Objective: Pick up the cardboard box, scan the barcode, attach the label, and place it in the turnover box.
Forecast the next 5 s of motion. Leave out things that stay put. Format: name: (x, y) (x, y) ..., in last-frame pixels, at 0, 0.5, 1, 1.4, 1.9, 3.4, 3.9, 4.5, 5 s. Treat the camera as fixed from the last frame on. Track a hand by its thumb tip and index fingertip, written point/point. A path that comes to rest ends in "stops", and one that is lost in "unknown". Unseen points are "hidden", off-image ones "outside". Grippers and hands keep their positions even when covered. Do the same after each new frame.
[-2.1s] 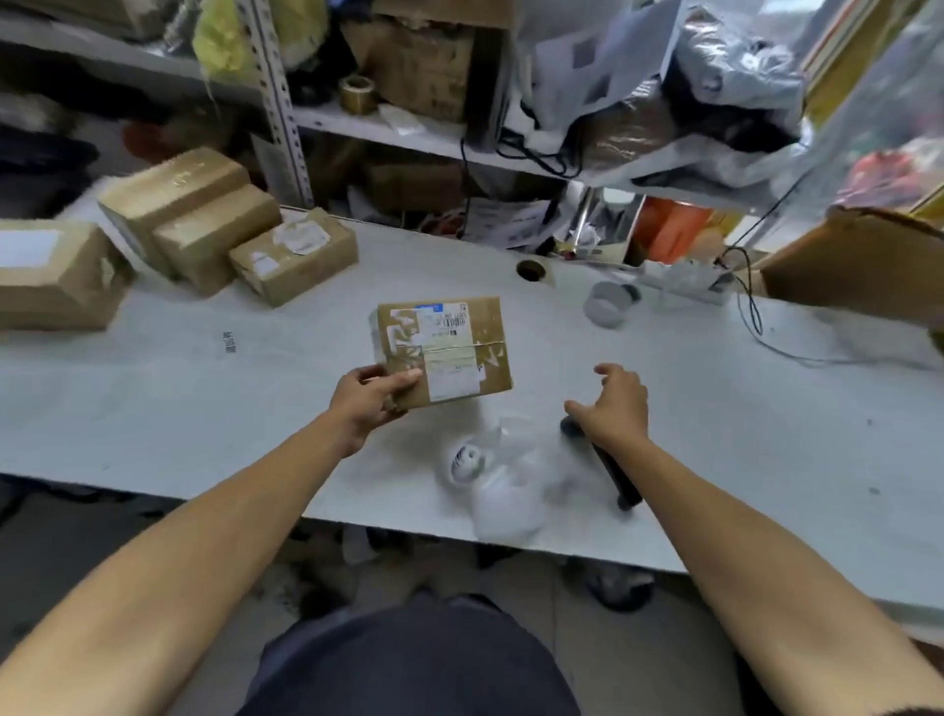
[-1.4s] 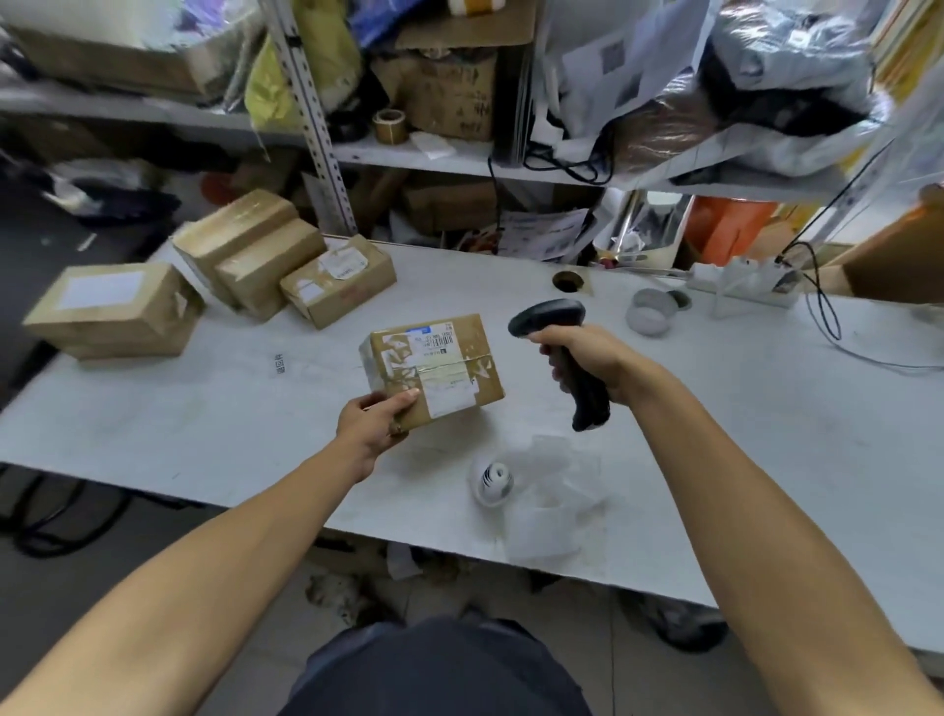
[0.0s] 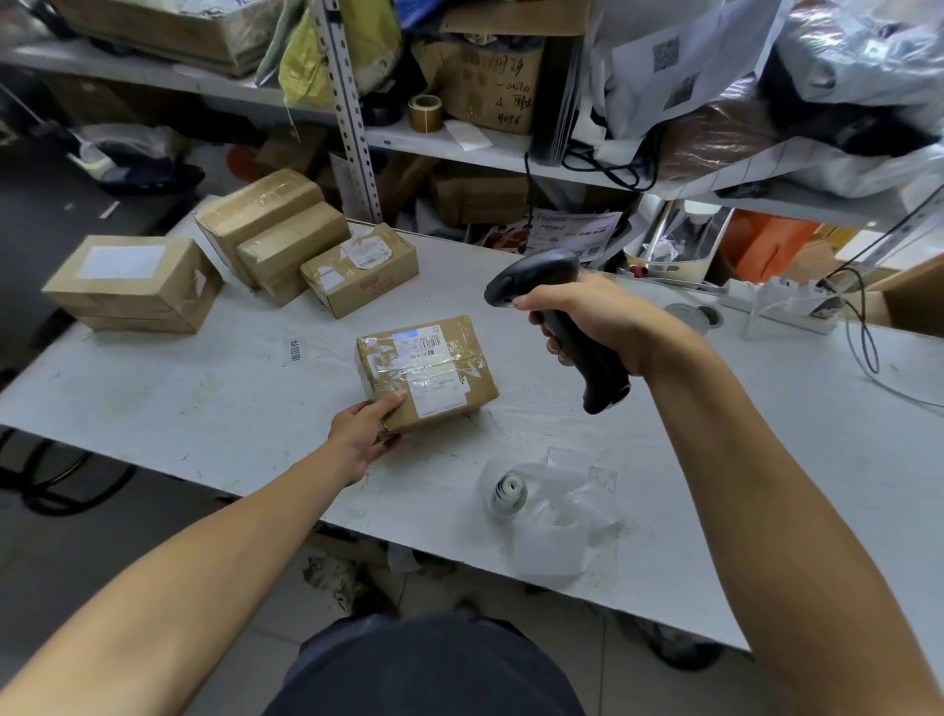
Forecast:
black handheld barcode scanner: (565, 325) (565, 330) (562, 344) (635, 448) (660, 500) stops
label roll with trailing backing paper: (507, 492) (507, 492) (507, 492) (507, 492) (507, 492) (511, 442) (549, 414) (540, 416) (540, 416)
white sticker with black Chinese characters: hidden hidden hidden hidden hidden (445, 426) (441, 411) (418, 413) (408, 372)
left hand: (402, 394)/(393, 400) (400, 394)/(394, 401) (385, 406)/(389, 419) (365, 453)/(388, 470) (377, 462)/(403, 478) (428, 428)/(438, 429) (424, 412)/(428, 434) (402, 409)/(396, 416) (370, 395)/(346, 384)
right hand: (517, 304)/(525, 318) (515, 308)/(523, 321) (512, 322)/(520, 337) (605, 441)/(615, 449) (580, 485)/(609, 439) (508, 443)/(519, 437) (529, 426)/(559, 403) (427, 406)/(420, 382) (410, 370)/(431, 329)

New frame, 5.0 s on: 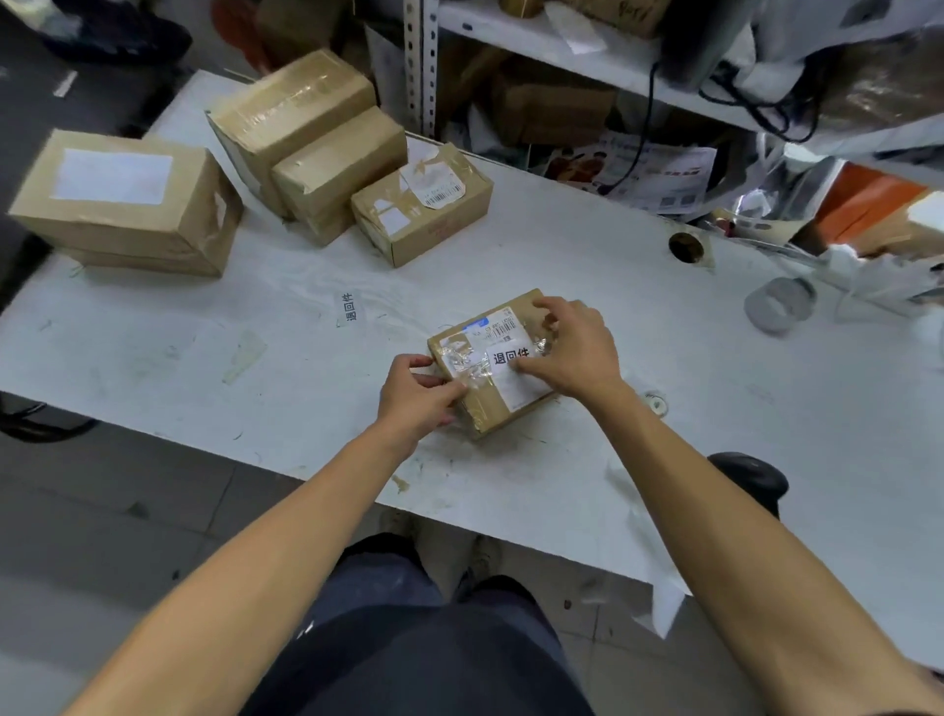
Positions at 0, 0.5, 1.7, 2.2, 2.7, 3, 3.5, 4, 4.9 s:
taped cardboard box with blue-marked shipping label: (497, 360) (551, 342) outside outside outside outside outside outside hidden
white sticker with black Chinese characters: (510, 357) (563, 350) outside outside outside outside outside outside hidden
left hand: (467, 384)/(432, 364) (498, 357)/(483, 329) outside outside outside outside outside outside outside/(895, 665)
right hand: (515, 357)/(536, 306) (617, 356)/(624, 342) outside outside outside outside outside outside outside

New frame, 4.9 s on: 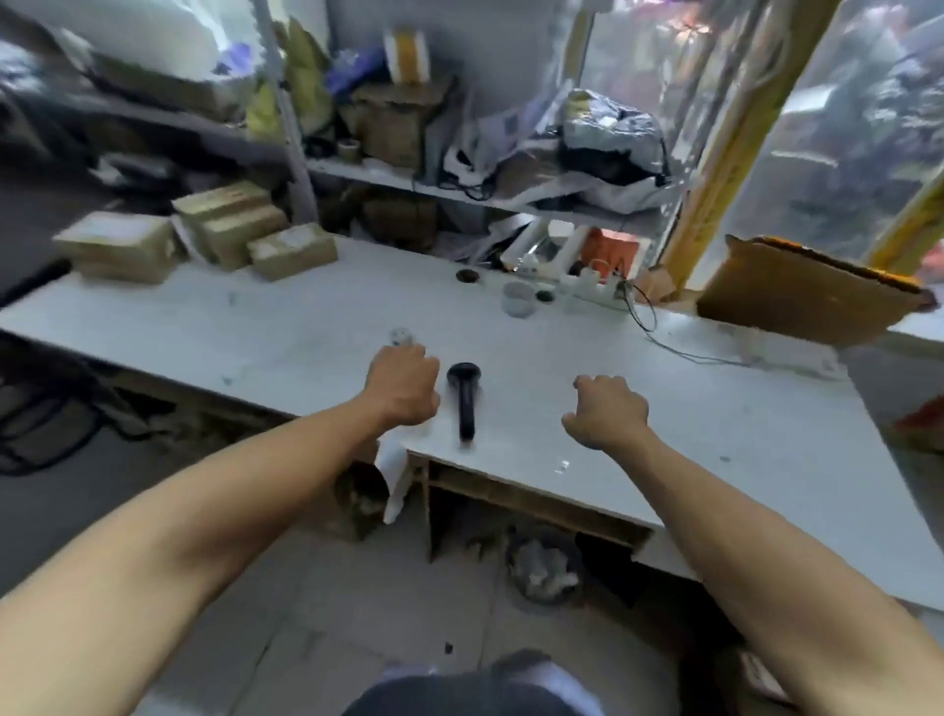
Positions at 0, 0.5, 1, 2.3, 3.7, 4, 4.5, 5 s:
large cardboard box with white shipping label: (118, 245) (118, 245) (118, 245) (95, 234) (338, 299) (311, 288) (290, 289) (289, 292)
black handheld barcode scanner: (465, 396) (465, 396) hidden hidden (445, 387) (381, 282) (317, 234) (308, 204)
left hand: (432, 389)/(425, 377) (206, 370)/(192, 358) (127, 300)/(116, 300) (102, 246)/(91, 270) (322, 305)/(305, 276) (298, 293)/(275, 266) (274, 292)/(251, 271) (271, 293)/(251, 276)
right hand: (568, 410)/(579, 385) (327, 338)/(326, 312) (213, 278)/(212, 258) (113, 253)/(128, 207) (439, 384)/(444, 396) (378, 284)/(381, 289) (312, 236)/(317, 248) (306, 209)/(310, 218)

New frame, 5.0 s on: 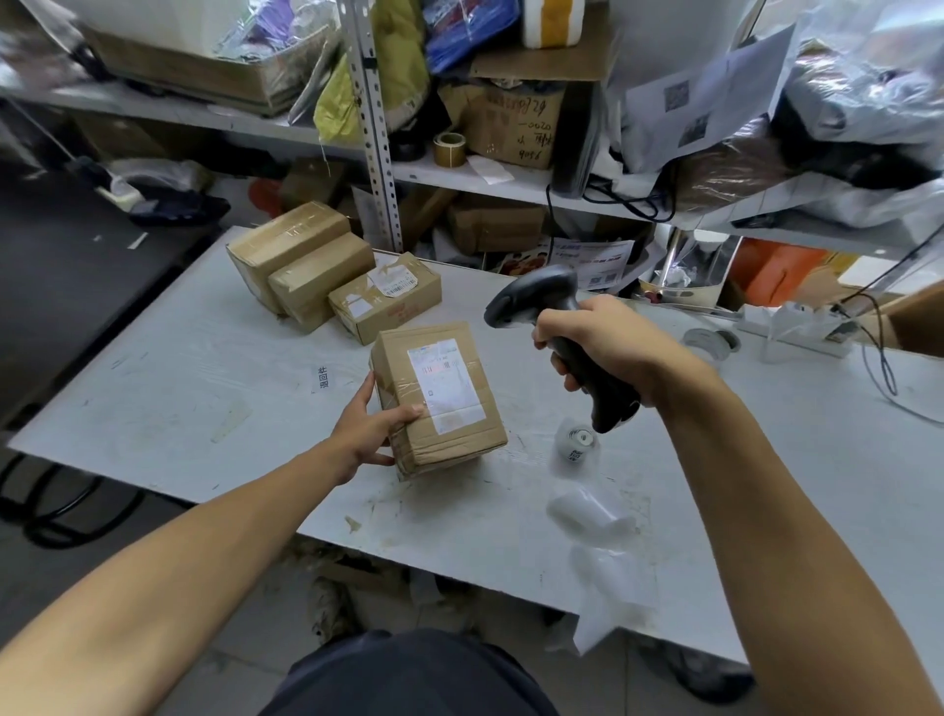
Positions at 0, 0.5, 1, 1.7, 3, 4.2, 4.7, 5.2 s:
large cardboard box with white shipping label: (438, 397) (438, 397) (449, 408) (455, 417) (453, 411) (453, 411) (450, 413) (442, 415)
black handheld barcode scanner: (568, 343) (584, 329) (642, 420) (652, 476) stops
label roll with trailing backing paper: (577, 444) (577, 444) (577, 444) (574, 450) (545, 418) (534, 435) stops
white sticker with black Chinese characters: hidden hidden hidden hidden (517, 402) (485, 430) (462, 420) (486, 422)
left hand: (422, 410)/(376, 370) (419, 408)/(375, 371) (427, 416)/(399, 384) (437, 427)/(393, 402) (504, 395)/(505, 396) (472, 422)/(448, 426) (420, 422)/(403, 398) (417, 433)/(403, 400)
right hand: (536, 332)/(540, 345) (553, 320)/(556, 336) (620, 417)/(631, 419) (575, 454)/(558, 426) (545, 432)/(542, 414) (520, 411)/(497, 390) (466, 421)/(475, 383) (474, 405)/(506, 387)

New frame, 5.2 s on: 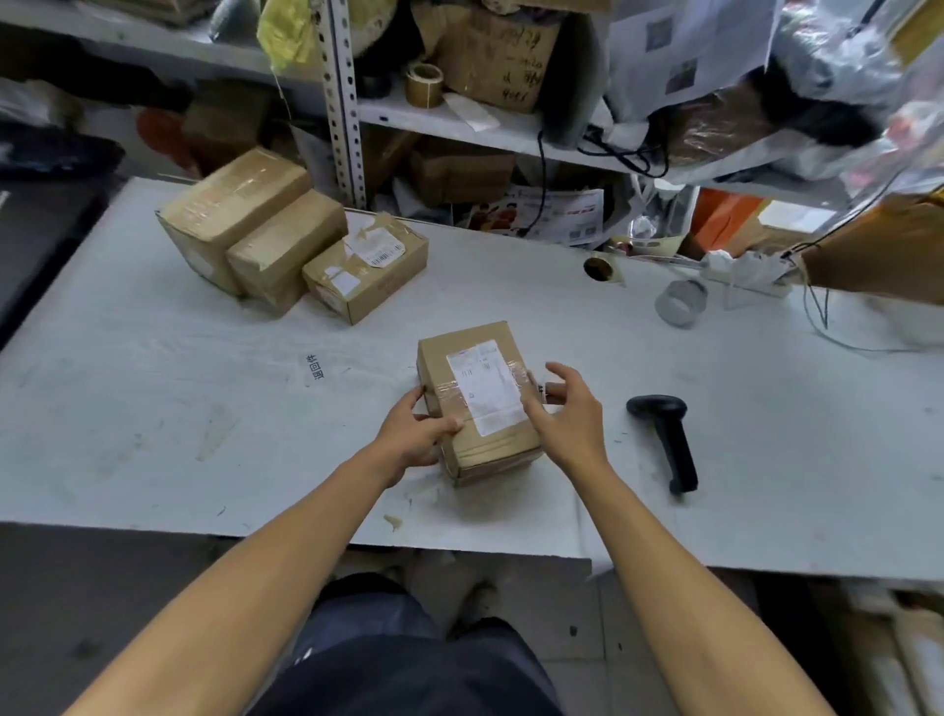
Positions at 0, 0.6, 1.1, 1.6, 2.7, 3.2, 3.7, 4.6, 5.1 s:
large cardboard box with white shipping label: (481, 400) (494, 414) (493, 413) (566, 368) outside outside outside outside outside
white sticker with black Chinese characters: (534, 404) (569, 405) (507, 424) (567, 387) outside outside outside outside hidden
left hand: (461, 424)/(427, 386) (465, 421)/(446, 386) (465, 422)/(447, 387) (535, 380)/(538, 344) outside outside outside outside outside
right hand: (523, 390)/(547, 365) (575, 406)/(595, 388) (502, 433)/(553, 392) (586, 400)/(614, 380) outside outside outside outside outside

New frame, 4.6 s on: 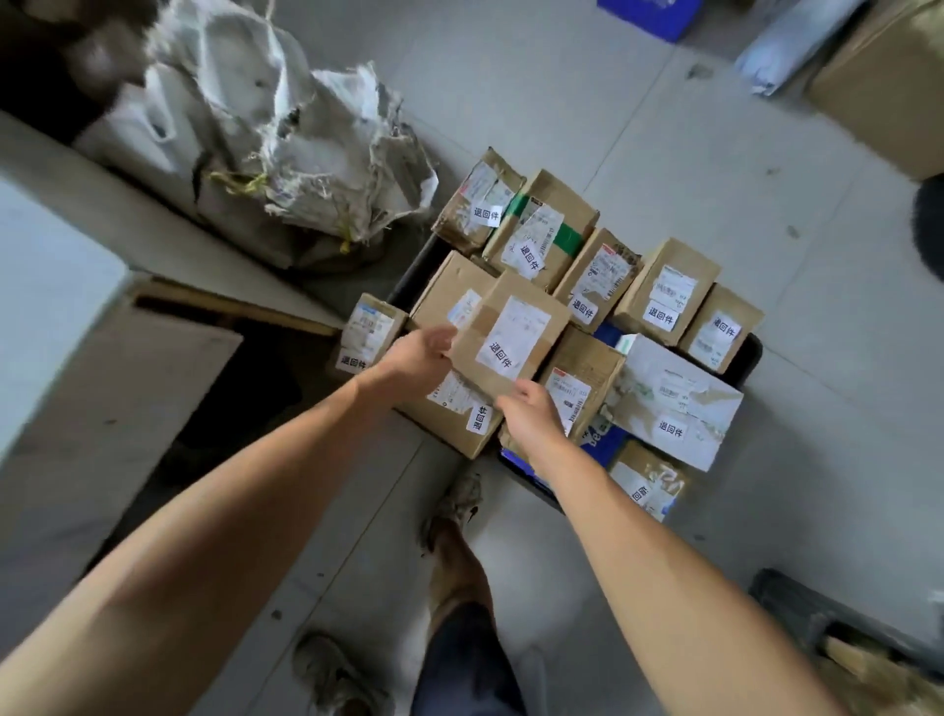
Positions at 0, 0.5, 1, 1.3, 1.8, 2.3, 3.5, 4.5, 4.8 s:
large cardboard box with white shipping label: (509, 335) outside hidden hidden hidden hidden hidden hidden hidden
left hand: (447, 367)/(457, 338) outside unknown
right hand: (498, 399)/(510, 382) outside unknown

